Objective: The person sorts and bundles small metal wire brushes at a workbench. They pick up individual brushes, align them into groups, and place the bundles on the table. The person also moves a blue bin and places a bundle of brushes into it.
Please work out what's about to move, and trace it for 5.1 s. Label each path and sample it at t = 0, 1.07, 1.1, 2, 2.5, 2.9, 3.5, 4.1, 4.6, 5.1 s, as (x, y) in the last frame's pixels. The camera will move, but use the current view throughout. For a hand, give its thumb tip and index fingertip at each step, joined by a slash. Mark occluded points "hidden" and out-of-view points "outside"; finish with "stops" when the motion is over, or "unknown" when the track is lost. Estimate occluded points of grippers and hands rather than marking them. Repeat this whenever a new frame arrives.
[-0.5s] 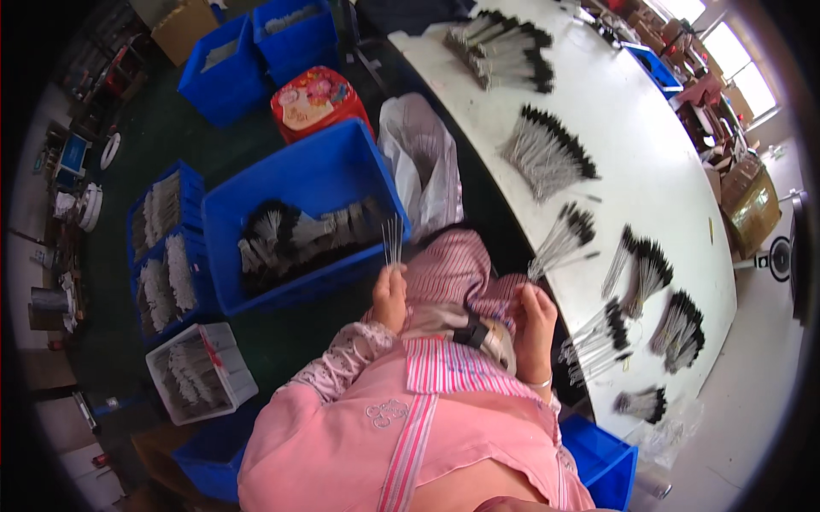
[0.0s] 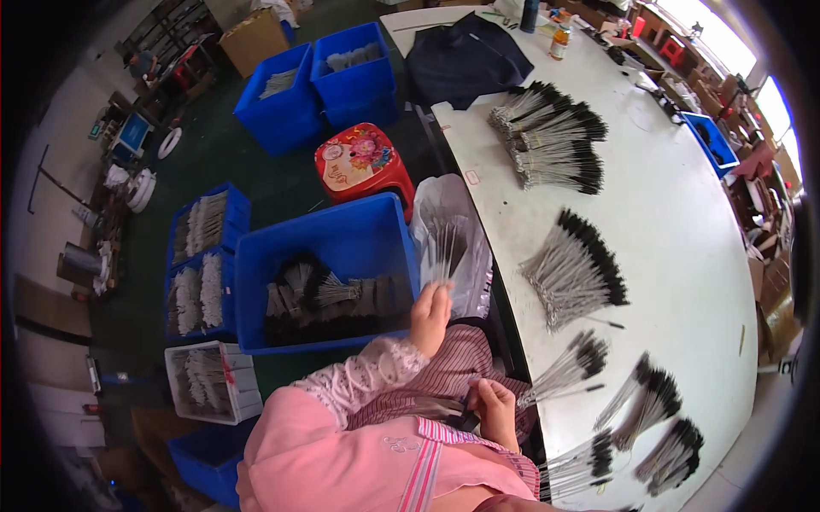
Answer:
small bunch of wire brushes: (442, 259) (297, 285) (285, 290) (226, 468) (231, 456) (162, 406) (166, 292) (174, 179) (276, 73) (258, 75)
left hand: (443, 290)/(454, 288) (312, 306)/(324, 305) (303, 313)/(314, 311) (233, 468)/(236, 465) (245, 449)/(249, 452) (165, 410)/(169, 405) (169, 294)/(173, 299) (177, 179)/(180, 183) (274, 74)/(277, 77) (263, 76)/(263, 79)
right hand: (482, 382)/(471, 385) (495, 285)/(482, 299) (491, 285)/(477, 299) (167, 334)/(172, 347) (178, 250)/(178, 262) (161, 281)/(163, 288) (296, 366)/(293, 363) (269, 226)/(267, 231) (351, 90)/(351, 98) (478, 50)/(480, 53)

